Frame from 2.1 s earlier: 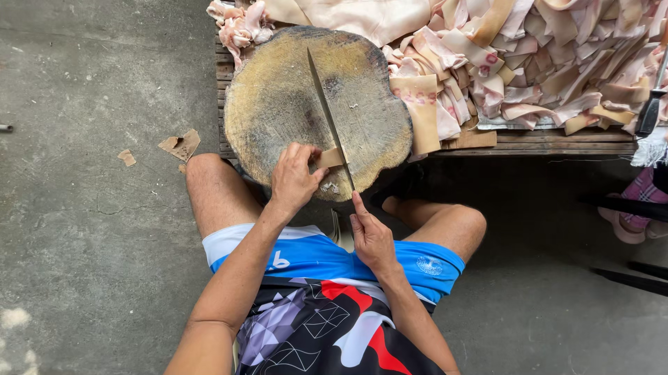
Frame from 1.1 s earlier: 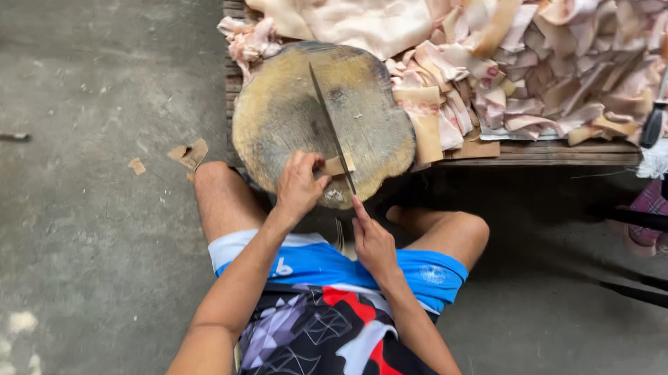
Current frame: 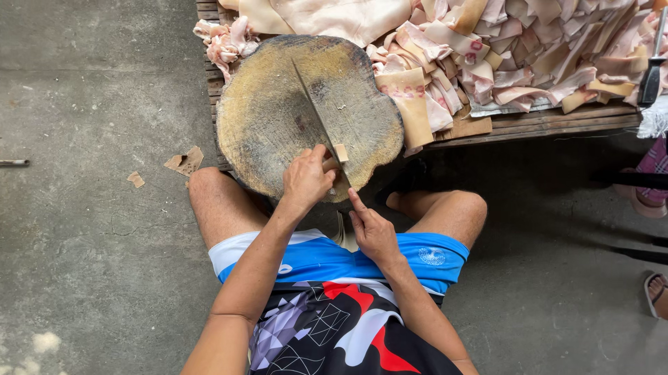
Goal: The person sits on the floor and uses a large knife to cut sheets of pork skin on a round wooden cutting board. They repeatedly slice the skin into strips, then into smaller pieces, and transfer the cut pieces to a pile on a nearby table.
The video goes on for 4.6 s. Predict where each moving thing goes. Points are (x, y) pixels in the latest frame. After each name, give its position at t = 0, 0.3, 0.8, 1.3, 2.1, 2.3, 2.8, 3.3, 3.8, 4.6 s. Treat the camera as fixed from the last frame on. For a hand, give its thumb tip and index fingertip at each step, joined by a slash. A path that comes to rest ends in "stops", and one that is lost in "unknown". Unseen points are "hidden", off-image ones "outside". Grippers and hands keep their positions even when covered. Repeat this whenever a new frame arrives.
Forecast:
large machete-like knife: (323, 127) (327, 143) (327, 135) (333, 115) (346, 126) (382, 132) (455, 125) (467, 124) (482, 120) (395, 126)
small tan strip of pork skin: (333, 159) (311, 154) (327, 161) (330, 160) (331, 159) (337, 155) hidden hidden hidden hidden
square sheet of pork skin: (408, 104) (408, 104) (408, 104) (408, 104) (408, 104) (408, 104) (408, 104) (415, 109) (414, 76) (310, 126)
left hand: (333, 171)/(324, 156) (318, 155)/(310, 148) (316, 159)/(317, 155) (303, 161)/(304, 158) (330, 164)/(322, 154) (336, 161)/(324, 155) (394, 100)/(389, 75) (417, 104)/(408, 72) (403, 69)/(405, 48) (328, 148)/(329, 128)
right hand: (351, 216)/(352, 190) (356, 229)/(357, 203) (354, 222)/(356, 194) (360, 231)/(366, 204) (360, 219)/(367, 191) (381, 220)/(395, 193) (419, 214)/(445, 194) (427, 205)/(453, 186) (437, 200)/(463, 181) (396, 191)/(409, 164)

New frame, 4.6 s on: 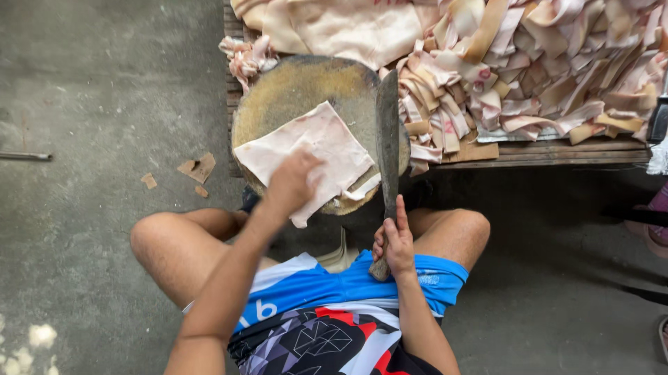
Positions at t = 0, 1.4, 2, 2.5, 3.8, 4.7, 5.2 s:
large machete-like knife: (388, 161) (329, 149) (330, 136) (540, 135) (340, 144) (325, 132) (356, 143)
square sheet of pork skin: (308, 158) (298, 165) (304, 164) (304, 161) (306, 167) (272, 160) (313, 177)
left hand: (323, 179)/(325, 161) (272, 164)/(259, 150) (267, 149)/(265, 132) (265, 147)/(264, 133) (274, 147)/(271, 137) (244, 156)/(236, 135) (309, 163)/(304, 150)
right hand: (388, 223)/(401, 198) (358, 234)/(362, 205) (349, 213)/(352, 187) (390, 238)/(395, 223) (364, 234)/(360, 221) (345, 218)/(350, 191) (372, 212)/(380, 184)

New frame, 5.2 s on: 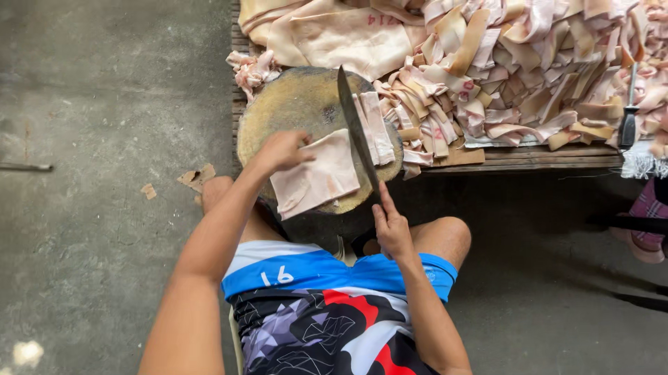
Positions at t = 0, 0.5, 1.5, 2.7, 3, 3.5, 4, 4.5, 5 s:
large machete-like knife: (359, 141) (326, 134) (374, 109) (329, 154) (368, 113) (327, 122) (316, 159) (424, 148) (443, 153)
square sheet of pork skin: (316, 174) (304, 172) (303, 171) (304, 168) (299, 162) (302, 165) (302, 165) (367, 124) (358, 144)
left hand: (313, 160)/(307, 147) (274, 169)/(277, 165) (276, 169)/(278, 167) (296, 191)/(292, 187) (295, 189)/(295, 190) (294, 187)/(296, 188) (279, 187)/(280, 183) (343, 165)/(375, 124) (328, 170)/(372, 144)
right hand: (374, 208)/(382, 181) (349, 215)/(354, 186) (362, 249)/(375, 234) (351, 220)/(354, 193) (375, 235)/(390, 209) (357, 221)/(361, 192) (351, 226)/(350, 201) (408, 223)/(414, 202) (418, 221)/(422, 197)

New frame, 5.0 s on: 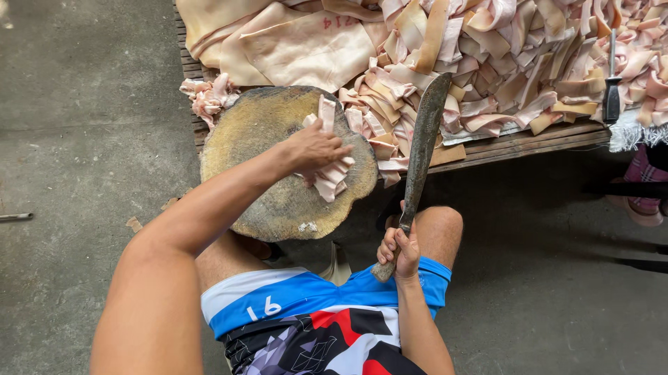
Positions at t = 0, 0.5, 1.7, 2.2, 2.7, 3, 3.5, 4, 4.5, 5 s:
large machete-like knife: (421, 156) (431, 159) (447, 154) (390, 146) (465, 145) (503, 141) (469, 154) (294, 158) (293, 131) (301, 160)
large pork skin sheet with red number stamp: (308, 52) (308, 52) (308, 52) (285, 62) (280, 56) outside (315, 151) (281, 162) (277, 172) (274, 170)
left hand: (306, 184)/(349, 152) (318, 168)/(321, 153) (324, 121)/(321, 111) (347, 96)/(335, 79) (277, 94)/(279, 77) (284, 13)/outside (273, 175)/(274, 152) (268, 186)/(258, 168) (246, 176)/(246, 168) (241, 178)/(242, 172)
right hand: (400, 230)/(405, 203) (415, 228)/(411, 201) (416, 222)/(412, 193) (370, 220)/(367, 198) (400, 228)/(408, 209) (428, 231)/(438, 215) (424, 243)/(424, 216) (338, 245)/(338, 213) (342, 239)/(342, 205) (338, 231)/(335, 204)

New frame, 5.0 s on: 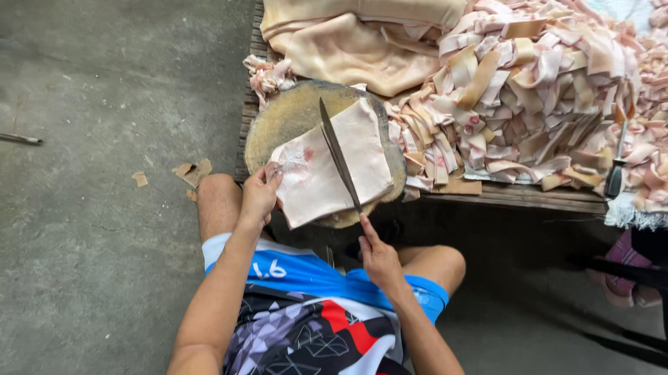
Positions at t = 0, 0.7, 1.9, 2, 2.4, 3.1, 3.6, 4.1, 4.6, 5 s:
large machete-like knife: (341, 165) (338, 153) (370, 147) (355, 148) (469, 144) (339, 154) (516, 156) (375, 138) (363, 130) (341, 166)
large pork skin sheet with red number stamp: (330, 165) (326, 177) (326, 175) (332, 173) (331, 168) (323, 179) (323, 174) (321, 173) (325, 178) (327, 182)
left hand: (280, 169)/(281, 163) (318, 163)/(308, 158) (303, 183)/(293, 164) (303, 183)/(292, 163) (299, 182)/(290, 160) (298, 186)/(291, 171) (296, 184)/(291, 169) (305, 175)/(299, 163) (308, 179)/(304, 170) (309, 179)/(304, 172)
right hand: (361, 236)/(363, 211) (359, 230)/(361, 203) (381, 233)/(388, 208) (369, 233)/(375, 208) (414, 257)/(434, 235) (359, 239)/(364, 213) (402, 252)/(396, 243) (375, 225)/(385, 199) (379, 249)/(383, 222) (351, 240)/(356, 217)

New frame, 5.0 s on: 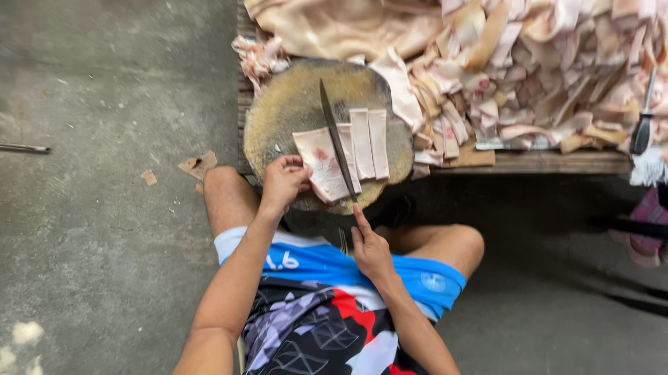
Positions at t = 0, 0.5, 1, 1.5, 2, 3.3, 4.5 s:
large machete-like knife: (338, 146) (499, 116) (327, 139) (353, 144) (417, 139) (469, 140) (431, 143)
large pork skin sheet with red number stamp: (326, 164) (326, 150) (319, 144) (354, 139) (363, 139) (388, 120) hidden
rectangular piece of pork skin: (399, 87) (399, 87) (399, 87) (399, 87) (399, 87) (399, 87) (358, 152)
left hand: (307, 162)/(302, 155) (299, 171)/(298, 169) (314, 148)/(306, 143) (347, 165)/(345, 150) (357, 174)/(377, 161) (403, 113)/(400, 102) (325, 145)/(338, 147)
right hand: (354, 222)/(358, 198) (392, 235)/(410, 216) (346, 211)/(349, 185) (369, 221)/(392, 193) (403, 209)/(403, 202) (426, 209)/(425, 202) (420, 223)/(418, 208)

